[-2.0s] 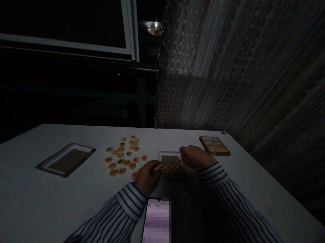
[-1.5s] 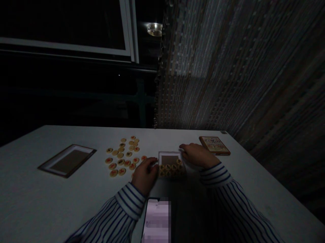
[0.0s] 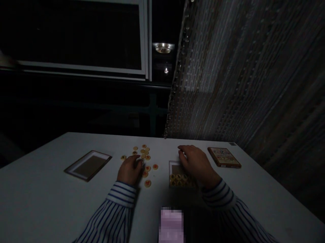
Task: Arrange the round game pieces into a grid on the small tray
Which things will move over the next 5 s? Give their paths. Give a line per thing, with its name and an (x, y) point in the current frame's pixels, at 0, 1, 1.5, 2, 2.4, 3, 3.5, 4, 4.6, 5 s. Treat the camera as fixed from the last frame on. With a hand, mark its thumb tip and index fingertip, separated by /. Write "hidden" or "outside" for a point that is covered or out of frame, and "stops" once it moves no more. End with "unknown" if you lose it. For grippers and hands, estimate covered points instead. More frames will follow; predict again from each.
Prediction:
round wooden piece with black character: hidden hidden hidden hidden (140, 158) (143, 157) (148, 158) (156, 164) (162, 168) (162, 165)
left hand: (141, 161)/(140, 156) (142, 162)/(140, 160) (142, 161)/(141, 162) (142, 162)/(141, 162) (143, 159)/(141, 156) (146, 158)/(142, 153) (150, 161)/(148, 156) (158, 166)/(156, 161) (164, 171)/(162, 166) (164, 169)/(161, 165)
right hand: (181, 152)/(178, 147) (152, 169)/(151, 169) (151, 171)/(151, 171) (151, 171)/(151, 171) (151, 171)/(151, 171) (153, 169)/(153, 171) (160, 160)/(157, 158) (170, 158)/(166, 157) (165, 166)/(161, 166) (165, 164)/(163, 165)

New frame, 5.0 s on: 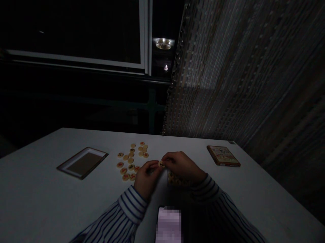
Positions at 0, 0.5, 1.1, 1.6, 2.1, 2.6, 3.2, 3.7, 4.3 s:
round wooden piece with black character: (161, 163) (161, 164) (162, 164) (162, 165) (161, 164) (161, 163) (169, 160) (181, 159) (182, 166)
left hand: (163, 167)/(160, 163) (162, 166)/(161, 162) (161, 165)/(160, 163) (162, 166)/(161, 162) (159, 164)/(159, 161) (160, 165)/(160, 161) (165, 169)/(164, 166) (169, 181)/(171, 172) (168, 185)/(172, 173)
right hand: (164, 163)/(162, 163) (165, 164)/(161, 163) (163, 167)/(161, 164) (164, 163)/(162, 163) (161, 167)/(159, 162) (163, 167)/(160, 161) (170, 165)/(167, 159) (181, 161)/(180, 157) (184, 166)/(183, 166)

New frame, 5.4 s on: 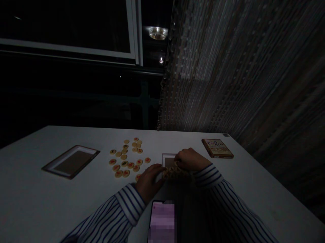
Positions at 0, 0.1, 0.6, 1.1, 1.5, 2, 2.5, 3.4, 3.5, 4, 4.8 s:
left hand: (162, 179)/(165, 168) (161, 179)/(165, 168) (162, 179)/(166, 169) (162, 180)/(166, 169) (162, 180)/(167, 168) (164, 178)/(166, 168) (149, 160)/(148, 154) (105, 152)/(107, 148) (104, 153)/(107, 149) (109, 155)/(113, 151) (112, 156)/(116, 151)
right hand: (179, 163)/(177, 162) (180, 163)/(176, 162) (180, 163)/(177, 163) (180, 163)/(177, 163) (182, 158)/(177, 157) (182, 154)/(180, 155) (178, 154)/(178, 156) (143, 151)/(144, 151) (133, 150)/(135, 151) (122, 156)/(125, 153) (123, 155)/(124, 156)

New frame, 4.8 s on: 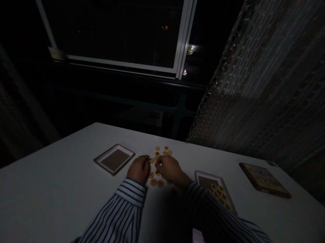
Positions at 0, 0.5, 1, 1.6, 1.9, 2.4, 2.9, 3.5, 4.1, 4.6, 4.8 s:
round wooden piece with black character: (157, 164) (156, 156) (154, 159) (142, 158) (142, 162) (142, 164) hidden hidden hidden hidden hidden
left hand: (148, 162)/(150, 157) (154, 163)/(154, 157) (156, 162)/(155, 157) (144, 158)/(142, 155) (143, 162)/(143, 164) (141, 164)/(142, 168) (142, 162)/(143, 160) (150, 160)/(150, 156) (153, 160)/(153, 156) (155, 162)/(154, 163) (155, 163)/(153, 164)
right hand: (157, 164)/(157, 164) (158, 157)/(155, 159) (157, 157)/(154, 159) (162, 155)/(158, 156) (163, 156)/(159, 156) (153, 162)/(151, 161) (150, 159)/(148, 158) (150, 155)/(149, 157) (154, 155)/(152, 157) (160, 158)/(158, 160) (159, 159)/(157, 160)

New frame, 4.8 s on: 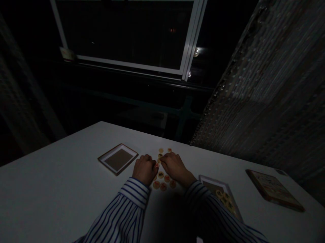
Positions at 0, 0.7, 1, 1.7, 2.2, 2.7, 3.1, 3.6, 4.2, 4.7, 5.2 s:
round wooden piece with red character: (159, 161) (160, 160) (159, 156) (159, 156) (158, 154) (161, 157) (162, 163) stops
left hand: (158, 165)/(156, 166) (156, 164)/(157, 161) (157, 163)/(157, 155) (159, 159)/(159, 154) (159, 156)/(158, 152) (155, 156)/(156, 153) (150, 156)/(153, 152) (156, 160)/(158, 155) (157, 161)/(160, 157) (162, 163)/(163, 157) (165, 163)/(165, 158)
right hand: (162, 161)/(161, 162) (161, 162)/(162, 164) (160, 157)/(158, 157) (161, 155)/(158, 155) (160, 157)/(157, 152) (162, 159)/(161, 156) (162, 165)/(162, 162) (170, 162)/(169, 159) (169, 162)/(170, 159) (167, 156)/(165, 160) (166, 159)/(164, 163)

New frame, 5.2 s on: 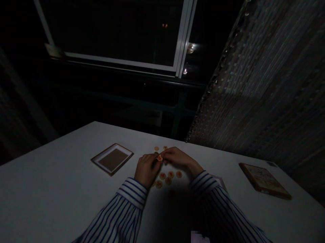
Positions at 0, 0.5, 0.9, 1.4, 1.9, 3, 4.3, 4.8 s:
round wooden piece with red character: (159, 158) (162, 162) stops
round wooden piece with black character: (156, 148) (156, 148) (156, 148) (158, 147) hidden (164, 143) (177, 153) hidden
left hand: (160, 161)/(160, 155) (164, 163)/(163, 163) (166, 162)/(162, 164) (159, 147)/(156, 143) (159, 149)/(159, 149) (165, 142)/(166, 143) (154, 146)/(153, 144) (155, 147)/(155, 144)
right hand: (161, 157)/(159, 161) (173, 145)/(169, 144) (173, 148)/(170, 147) (174, 148)/(171, 148) (173, 149)/(170, 148) (166, 147)/(165, 142) (179, 153)/(178, 154) (171, 155)/(173, 154)

